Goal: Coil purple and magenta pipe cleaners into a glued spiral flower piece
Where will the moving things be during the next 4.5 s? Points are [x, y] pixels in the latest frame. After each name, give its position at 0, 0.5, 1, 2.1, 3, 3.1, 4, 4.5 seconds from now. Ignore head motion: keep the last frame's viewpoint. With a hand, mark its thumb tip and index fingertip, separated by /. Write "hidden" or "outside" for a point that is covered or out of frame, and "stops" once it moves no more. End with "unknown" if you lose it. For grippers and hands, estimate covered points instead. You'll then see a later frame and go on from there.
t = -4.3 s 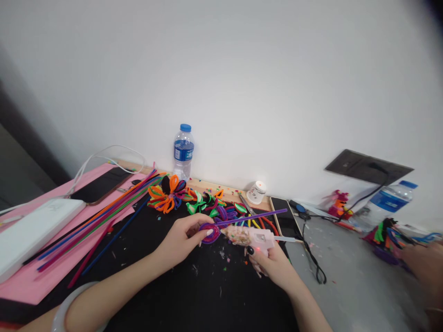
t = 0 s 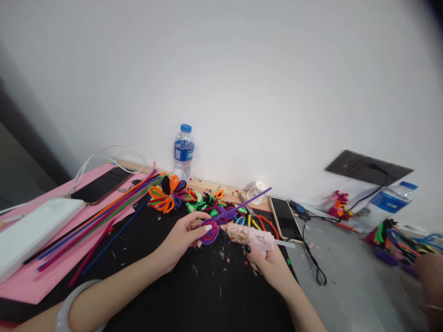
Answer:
purple and magenta pipe cleaner spiral: [209, 231] [209, 232] [205, 227] [206, 228] [212, 244] [213, 249] [212, 240] [212, 238]
pink hot glue gun: [254, 238] [261, 233] [281, 223] [317, 226] [313, 238] stops
left hand: [211, 226]/[211, 220] [212, 227]/[211, 222] [207, 222]/[206, 217] [209, 222]/[209, 217] [216, 238]/[215, 234] [218, 243]/[217, 239] [216, 234]/[214, 231] [215, 232]/[214, 229]
right hand: [245, 248]/[240, 238] [252, 241]/[246, 233] [270, 231]/[266, 231] [310, 233]/[325, 234] [283, 222]/[275, 216] [270, 229]/[260, 222] [242, 245]/[240, 249] [239, 249]/[236, 251]

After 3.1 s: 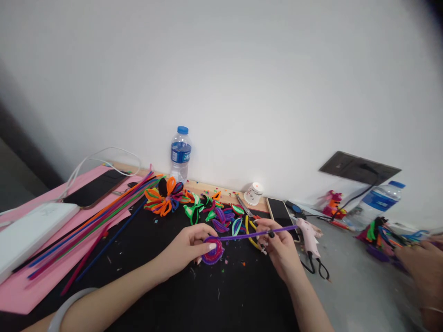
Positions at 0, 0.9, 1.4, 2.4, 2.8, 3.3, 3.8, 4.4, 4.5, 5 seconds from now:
purple and magenta pipe cleaner spiral: [213, 250] [211, 241] [211, 240] [212, 239] [214, 241] [214, 246] [215, 249] [215, 249] [215, 249] [213, 245]
left hand: [217, 245]/[217, 240] [215, 235]/[213, 232] [214, 234]/[213, 230] [214, 233]/[212, 229] [219, 241]/[213, 229] [217, 247]/[218, 233] [220, 249]/[219, 237] [220, 249]/[219, 241] [220, 248]/[218, 240] [218, 244]/[215, 237]
right hand: [268, 229]/[259, 222] [241, 246]/[239, 249] [239, 249]/[236, 251] [236, 249]/[231, 251] [236, 248]/[232, 250] [239, 246]/[235, 248] [237, 248]/[233, 251] [234, 251]/[230, 254] [233, 252]/[229, 254] [239, 245]/[235, 242]

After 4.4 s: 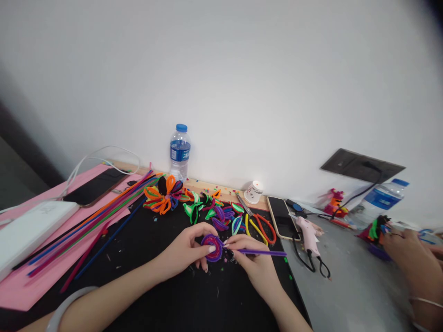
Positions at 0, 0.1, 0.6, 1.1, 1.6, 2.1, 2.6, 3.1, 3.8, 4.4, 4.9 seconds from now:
left hand: [217, 248]/[217, 240] [217, 248]/[216, 239] [215, 243]/[212, 236] [215, 241]/[213, 232] [215, 241]/[212, 231] [215, 241]/[211, 232] [215, 239]/[210, 231] [215, 238]/[210, 231] [214, 238]/[210, 230] [215, 239]/[211, 229] [215, 241]/[215, 227]
right hand: [232, 250]/[227, 253] [231, 251]/[226, 253] [237, 245]/[233, 241] [236, 245]/[235, 249] [234, 245]/[234, 251] [237, 245]/[237, 249] [233, 249]/[232, 256] stops

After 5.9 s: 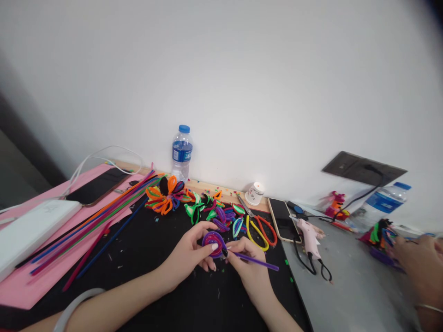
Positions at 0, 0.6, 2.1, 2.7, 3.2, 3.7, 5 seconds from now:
purple and magenta pipe cleaner spiral: [214, 245] [216, 254] [217, 267] [211, 243] stops
pink hot glue gun: [310, 238] [310, 238] [310, 238] [306, 227] [313, 234] [329, 220] [251, 242]
left hand: [219, 243]/[217, 231] [219, 253]/[221, 243] [222, 265]/[221, 260] [215, 237]/[213, 232] stops
right hand: [225, 251]/[233, 258] [227, 256]/[235, 258] [231, 250]/[234, 249] [293, 227]/[299, 222] [304, 239]/[311, 241] [305, 224]/[307, 218] [247, 250]/[241, 241]

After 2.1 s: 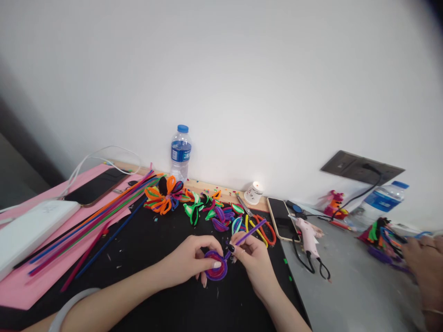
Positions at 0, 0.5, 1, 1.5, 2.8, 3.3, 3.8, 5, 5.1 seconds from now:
purple and magenta pipe cleaner spiral: [216, 266] [210, 242] [208, 242] [206, 241] [209, 242] [209, 241] [206, 236] [205, 230] [204, 231]
pink hot glue gun: [309, 237] [305, 225] [312, 233] [326, 218] [250, 240] [250, 240] [251, 240] [245, 243] [247, 243]
left hand: [221, 263]/[220, 259] [214, 236]/[212, 231] [212, 236]/[211, 230] [209, 236]/[209, 231] [212, 236]/[211, 233] [212, 235]/[211, 231] [209, 230]/[208, 226] [207, 224]/[205, 220] [207, 224]/[205, 220]
right hand: [230, 248]/[233, 248] [291, 225]/[298, 220] [303, 238]/[310, 240] [304, 222]/[306, 217] [246, 248]/[240, 240] [247, 249]/[241, 242] [248, 249]/[242, 244] [242, 254]/[239, 252] [243, 252]/[240, 250]

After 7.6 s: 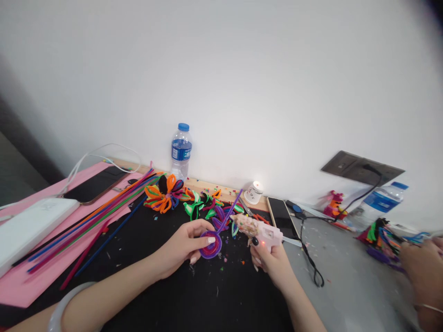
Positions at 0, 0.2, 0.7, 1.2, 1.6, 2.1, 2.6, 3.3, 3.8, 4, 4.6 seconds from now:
pink hot glue gun: [262, 232] [263, 232] [266, 231] [269, 229] [269, 229] [267, 230] [271, 228] [272, 227] stops
right hand: [254, 239]/[251, 242] [254, 238]/[252, 241] [257, 236]/[254, 241] [259, 234]/[256, 239] [260, 233]/[256, 234] [258, 235]/[256, 239] [261, 233]/[255, 229] [262, 232]/[257, 227] [263, 231]/[257, 224] stops

